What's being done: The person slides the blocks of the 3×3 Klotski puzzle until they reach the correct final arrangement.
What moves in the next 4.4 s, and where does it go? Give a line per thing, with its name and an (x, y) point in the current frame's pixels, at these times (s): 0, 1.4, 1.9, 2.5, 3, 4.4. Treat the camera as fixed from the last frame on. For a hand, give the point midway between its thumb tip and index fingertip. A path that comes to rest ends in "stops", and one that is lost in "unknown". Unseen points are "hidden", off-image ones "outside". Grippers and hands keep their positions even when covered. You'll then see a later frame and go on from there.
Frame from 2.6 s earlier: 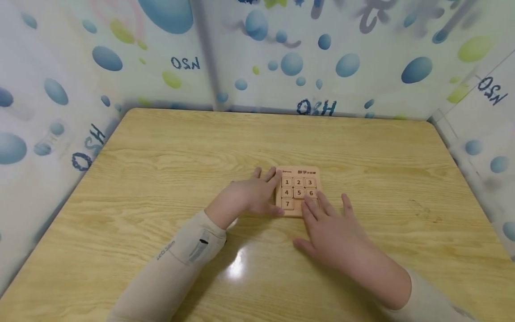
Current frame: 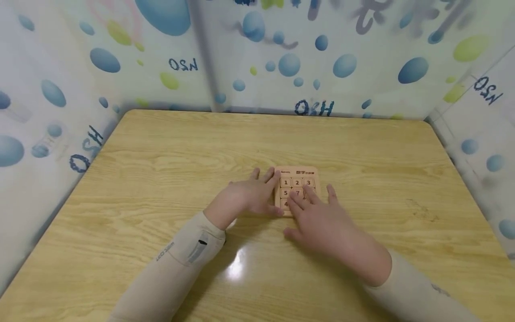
wooden number 4 tile: (286, 204) (286, 204) (286, 204) (286, 204) (296, 203) (291, 194)
wooden number 5 tile: (286, 193) (286, 193) (286, 193) (286, 193) (286, 193) (291, 204)
wooden number 7 tile: (297, 193) (296, 191) (286, 192) (282, 197) stops
right hand: (280, 215) (294, 208) (281, 209) (291, 220) (288, 220) (286, 221)

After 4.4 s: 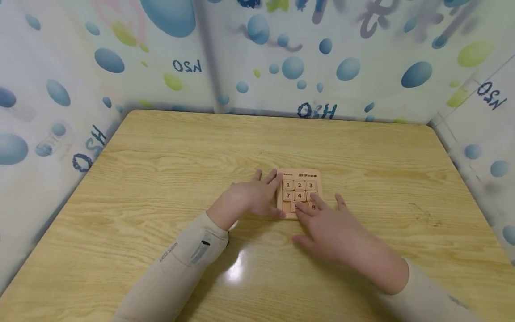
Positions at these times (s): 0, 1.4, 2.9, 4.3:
wooden number 5 tile: (296, 207) hidden (300, 195) (300, 195)
right hand: (289, 224) (285, 222) (301, 217) (298, 226)

